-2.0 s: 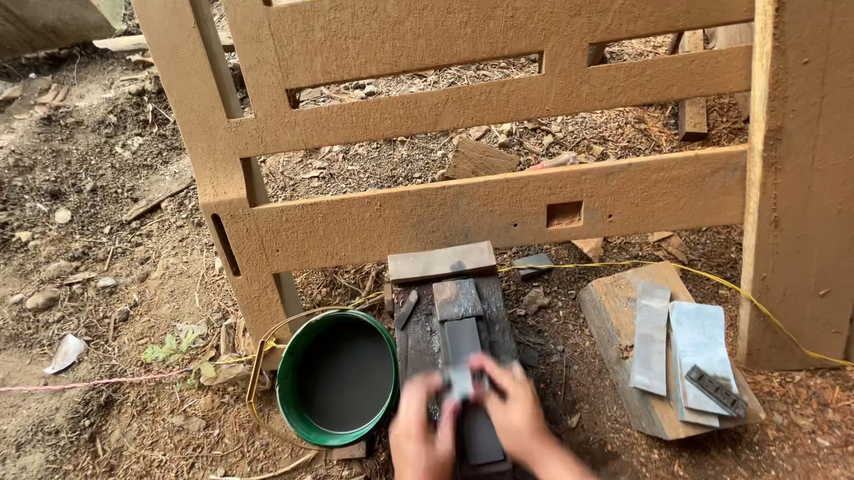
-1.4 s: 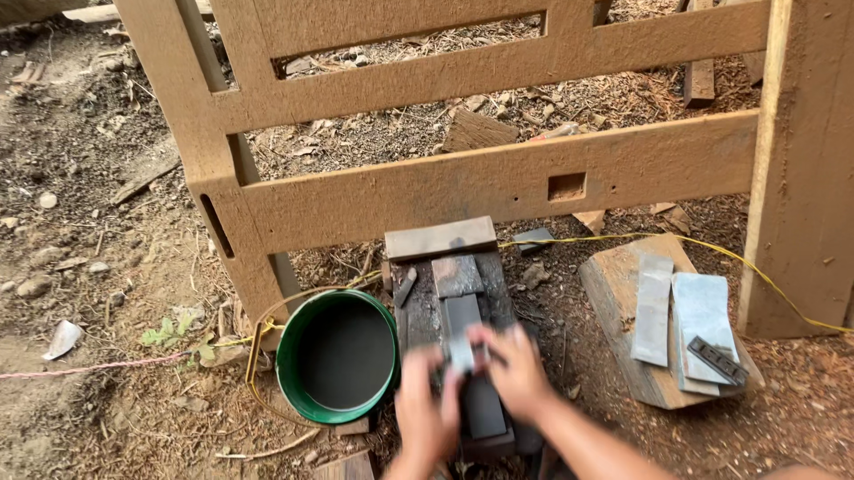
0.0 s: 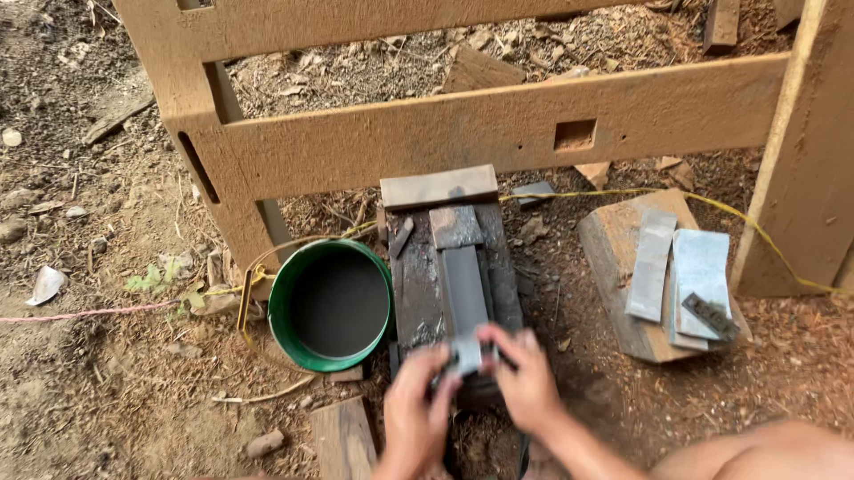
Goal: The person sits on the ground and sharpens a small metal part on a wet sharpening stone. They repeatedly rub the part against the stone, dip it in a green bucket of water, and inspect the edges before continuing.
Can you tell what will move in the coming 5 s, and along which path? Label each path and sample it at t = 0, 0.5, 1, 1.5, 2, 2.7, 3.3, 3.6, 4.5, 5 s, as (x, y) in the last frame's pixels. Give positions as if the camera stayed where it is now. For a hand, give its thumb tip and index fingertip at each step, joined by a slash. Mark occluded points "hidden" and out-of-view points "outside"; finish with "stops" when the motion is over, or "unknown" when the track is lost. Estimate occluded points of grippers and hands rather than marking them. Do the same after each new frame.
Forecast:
small metal blade-sharpening jig with black knobs: (466, 355) (465, 330) (471, 264) (477, 324) (482, 348) (488, 363) (465, 265) (463, 307) (454, 273) (466, 365)
left hand: (455, 353)/(444, 331) (454, 334)/(443, 313) (457, 305)/(450, 286) (465, 335)/(459, 312) (470, 336)/(464, 313) (469, 340)/(466, 316) (454, 309)/(445, 289) (452, 323)/(443, 304) (445, 312)/(435, 294) (451, 352)/(439, 333)
right hand: (483, 338)/(477, 311) (481, 321)/(473, 296) (486, 298)/(484, 279) (486, 331)/(491, 306) (484, 330)/(491, 305) (484, 334)/(491, 310) (478, 299)/(486, 275) (478, 315)/(477, 289) (477, 294)/(469, 275) (480, 340)/(472, 313)

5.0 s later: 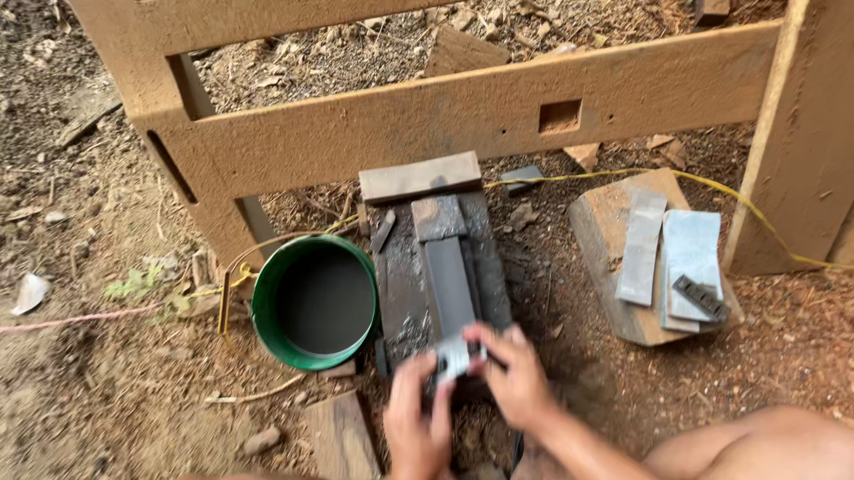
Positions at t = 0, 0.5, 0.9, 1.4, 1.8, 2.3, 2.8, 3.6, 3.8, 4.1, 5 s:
small metal blade-sharpening jig with black knobs: (455, 357) (449, 305) (446, 290) (443, 260) (447, 284) (436, 260) (490, 422) (442, 366) (332, 298) (309, 278) (339, 254)
left hand: (438, 345)/(425, 326) (437, 323)/(423, 306) (437, 313)/(424, 296) (436, 306)/(424, 291) (439, 313)/(426, 300) (434, 296)/(420, 281) (468, 439)/(451, 442) (417, 377)/(417, 358) (345, 311)/(343, 309) (325, 283)/(306, 277) (344, 278)/(333, 264)
right hand: (470, 331)/(460, 304) (468, 306)/(458, 281) (473, 306)/(458, 281) (467, 290)/(458, 267) (472, 293)/(461, 270) (453, 279)/(454, 247) (518, 446)/(537, 456) (519, 441)/(516, 422) (563, 392)/(550, 346) (583, 355)/(575, 320) (517, 343)/(514, 313)

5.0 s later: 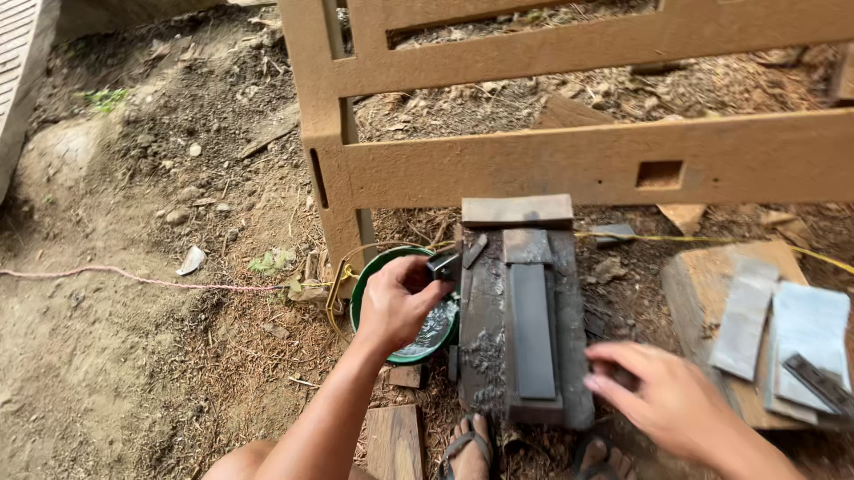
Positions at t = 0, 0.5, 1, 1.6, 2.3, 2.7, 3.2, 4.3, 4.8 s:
small metal blade-sharpening jig with black knobs: (442, 265) (529, 267) (536, 277) (504, 307) (537, 346) (542, 347) (532, 345) (520, 399) (532, 450)
left hand: (443, 286)/(435, 274) (538, 285)/(518, 265) (543, 293)/(523, 275) (494, 312)/(485, 276) (521, 356)/(520, 312) (524, 356)/(522, 314) (513, 352)/(512, 313) (474, 364)/(516, 339) (496, 446)/(539, 371)
right hand: (597, 384)/(596, 357) (521, 311)/(522, 305) (523, 307)/(528, 316) (551, 381)/(568, 377) (568, 398)/(573, 380) (574, 400)/(575, 380) (567, 403)/(573, 381) (569, 405)/(571, 384) (573, 406)/(570, 385)

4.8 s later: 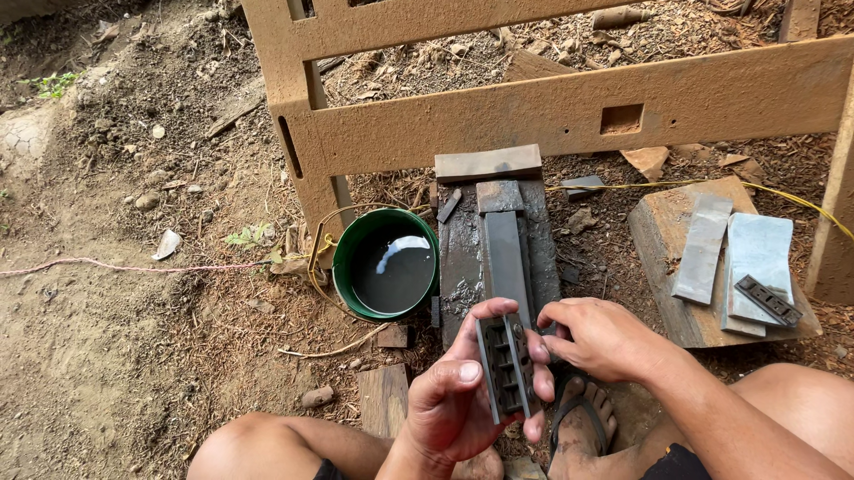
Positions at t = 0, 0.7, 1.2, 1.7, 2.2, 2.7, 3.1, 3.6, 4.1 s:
small metal blade-sharpening jig with black knobs: (504, 367) (510, 374) (521, 373) (516, 376) (519, 376) (515, 372) (519, 378) (515, 369) (498, 311)
left hand: (470, 364)/(509, 300) (492, 372)/(519, 313) (520, 393)/(522, 311) (501, 362)/(518, 318) (483, 332)/(525, 321) (479, 330)/(518, 318) (484, 333)/(525, 321) (485, 335)/(514, 314) (491, 319)/(464, 296)
right hand: (547, 341)/(544, 324) (548, 342)/(545, 324) (550, 342)/(545, 323) (539, 327)/(534, 311) (528, 353)/(504, 302) (532, 384)/(505, 307) (534, 385)/(504, 306) (537, 366)/(512, 304) (529, 342)/(532, 301)

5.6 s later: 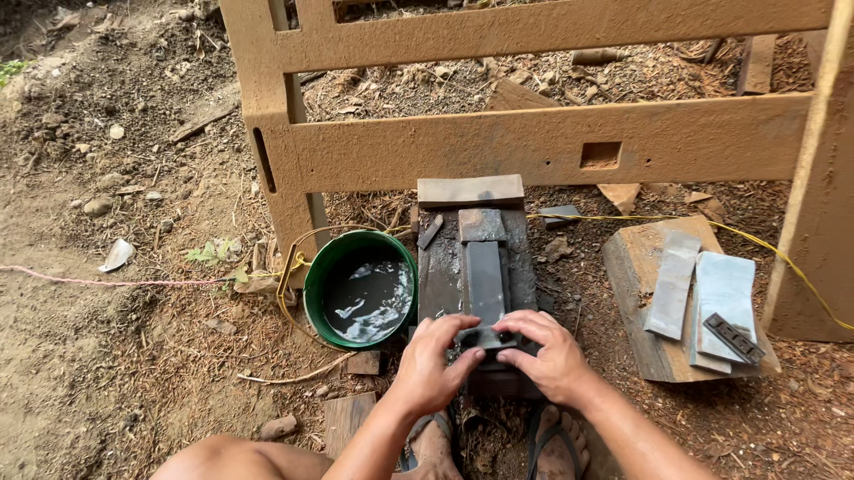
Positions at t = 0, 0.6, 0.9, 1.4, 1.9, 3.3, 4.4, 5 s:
small metal blade-sharpening jig with black knobs: (488, 340) (483, 273) (487, 325) (484, 278) (491, 369) (484, 344) (495, 345) (493, 267)
left hand: (469, 352)/(466, 323) (471, 311)/(464, 285) (472, 335)/(467, 307) (471, 323)/(463, 300) (480, 339)/(474, 312) (472, 346)/(464, 316) (479, 336)/(476, 310) (476, 312)/(473, 290)
right hand: (500, 358)/(500, 332) (502, 305)/(500, 283) (504, 323)/(498, 299) (507, 311)/(501, 287) (501, 341)/(496, 310) (501, 334)/(496, 304) (505, 338)/(507, 314) (508, 312)/(508, 292)

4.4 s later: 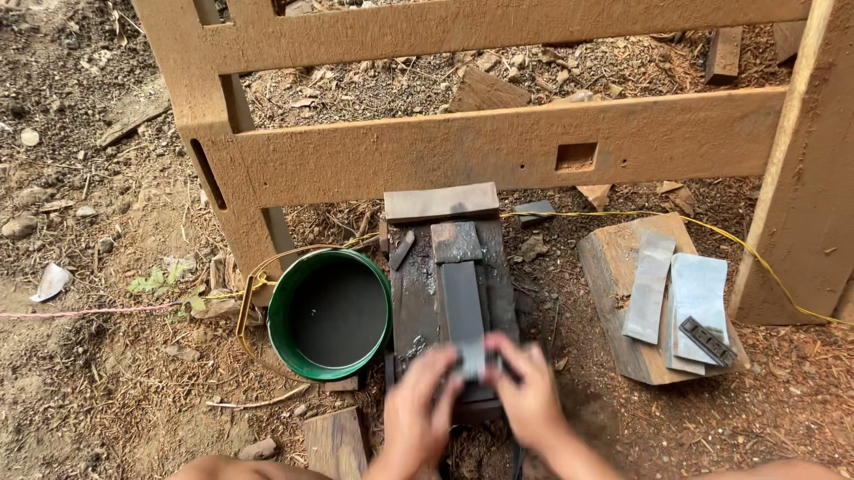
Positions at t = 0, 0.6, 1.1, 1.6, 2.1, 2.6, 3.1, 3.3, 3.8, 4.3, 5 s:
small metal blade-sharpening jig with black knobs: (472, 360) (466, 277) (477, 364) (478, 325) (476, 298) (485, 375) (473, 288) (480, 375) (468, 320) (466, 294) (463, 288)
left hand: (455, 355)/(452, 328) (451, 330)/(447, 306) (460, 360)/(458, 336) (460, 337)/(461, 314) (460, 329)/(462, 306) (465, 359)/(467, 333) (458, 329)/(461, 307) (459, 354)/(460, 328) (450, 336)/(448, 314) stops
right hand: (483, 349)/(484, 323) (484, 321)/(483, 299) (484, 354)/(490, 327) (482, 335)/(493, 309) (482, 332)/(493, 311) (478, 356)/(491, 330) (477, 325)/(490, 306) (473, 349)/(486, 324) (481, 332)/(482, 307) (478, 324)/(481, 301) (478, 324)/(478, 299)

